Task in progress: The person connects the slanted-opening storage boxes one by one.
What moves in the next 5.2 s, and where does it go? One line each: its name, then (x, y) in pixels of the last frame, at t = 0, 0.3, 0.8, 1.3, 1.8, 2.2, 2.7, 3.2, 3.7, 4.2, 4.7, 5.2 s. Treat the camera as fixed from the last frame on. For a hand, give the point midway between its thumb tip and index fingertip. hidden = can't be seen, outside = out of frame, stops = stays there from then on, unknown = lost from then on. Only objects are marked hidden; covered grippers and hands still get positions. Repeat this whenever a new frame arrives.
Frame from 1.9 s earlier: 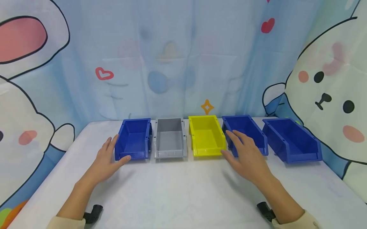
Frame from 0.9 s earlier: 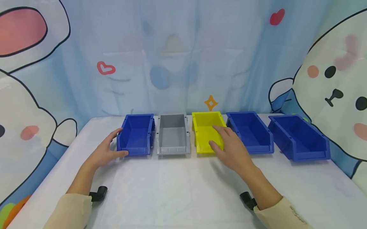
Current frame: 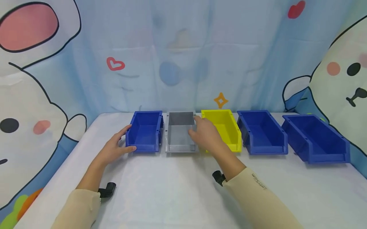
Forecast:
gray storage bin: (182, 132) (181, 132) (182, 131) (183, 122) (178, 122) stops
right hand: (201, 123) (199, 124) (205, 124) (207, 117) (203, 118) (203, 119) (203, 120) (202, 118) (201, 116) (199, 115) (190, 113) (167, 124)

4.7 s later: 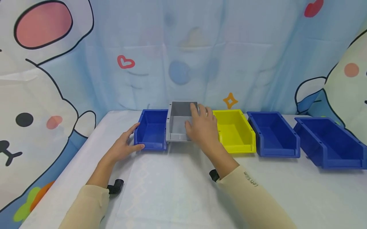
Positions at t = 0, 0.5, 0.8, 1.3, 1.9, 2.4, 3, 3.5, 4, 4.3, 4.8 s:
gray storage bin: (183, 122) (186, 121) (185, 122) (185, 124) (185, 126) (185, 129) stops
right hand: (199, 113) (175, 123) (175, 125) (174, 128) (175, 129) (176, 132) (177, 133) (183, 131) (205, 120) (221, 116) (244, 121)

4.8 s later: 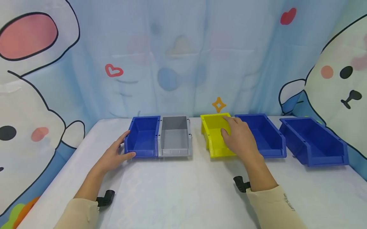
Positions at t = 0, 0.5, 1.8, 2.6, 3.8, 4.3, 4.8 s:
yellow storage bin: (221, 135) (222, 135) (219, 134) (215, 124) (210, 125) stops
right hand: (232, 123) (240, 127) (244, 128) (239, 121) (235, 120) (233, 120) (216, 117)

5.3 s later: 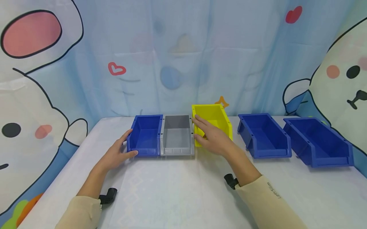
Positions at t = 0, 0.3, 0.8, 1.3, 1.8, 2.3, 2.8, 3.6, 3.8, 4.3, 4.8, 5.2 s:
yellow storage bin: (212, 125) (211, 126) (211, 127) (210, 130) (210, 132) stops
right hand: (203, 126) (203, 127) (202, 129) (203, 131) (202, 134) (203, 136) (203, 137) (207, 128) (214, 124) (240, 119) (266, 118) (282, 121)

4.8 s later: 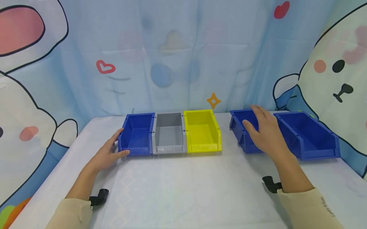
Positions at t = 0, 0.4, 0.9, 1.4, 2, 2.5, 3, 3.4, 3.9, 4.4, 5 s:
blue storage bin: (256, 130) (256, 130) (256, 131) (256, 129) (250, 119) (242, 118) (240, 118) (239, 119) stops
right hand: (257, 113) (272, 117) (283, 125) (283, 123) (278, 116) (269, 114) (267, 114) (266, 114) (266, 113) (263, 113) (237, 116)

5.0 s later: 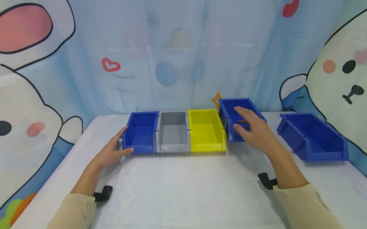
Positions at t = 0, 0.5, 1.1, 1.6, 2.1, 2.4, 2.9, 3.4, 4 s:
blue storage bin: (242, 120) (242, 120) (242, 123) (240, 129) stops
right hand: (242, 116) (234, 122) (233, 125) (232, 130) (232, 131) (231, 131) (241, 122) (266, 115) (307, 114)

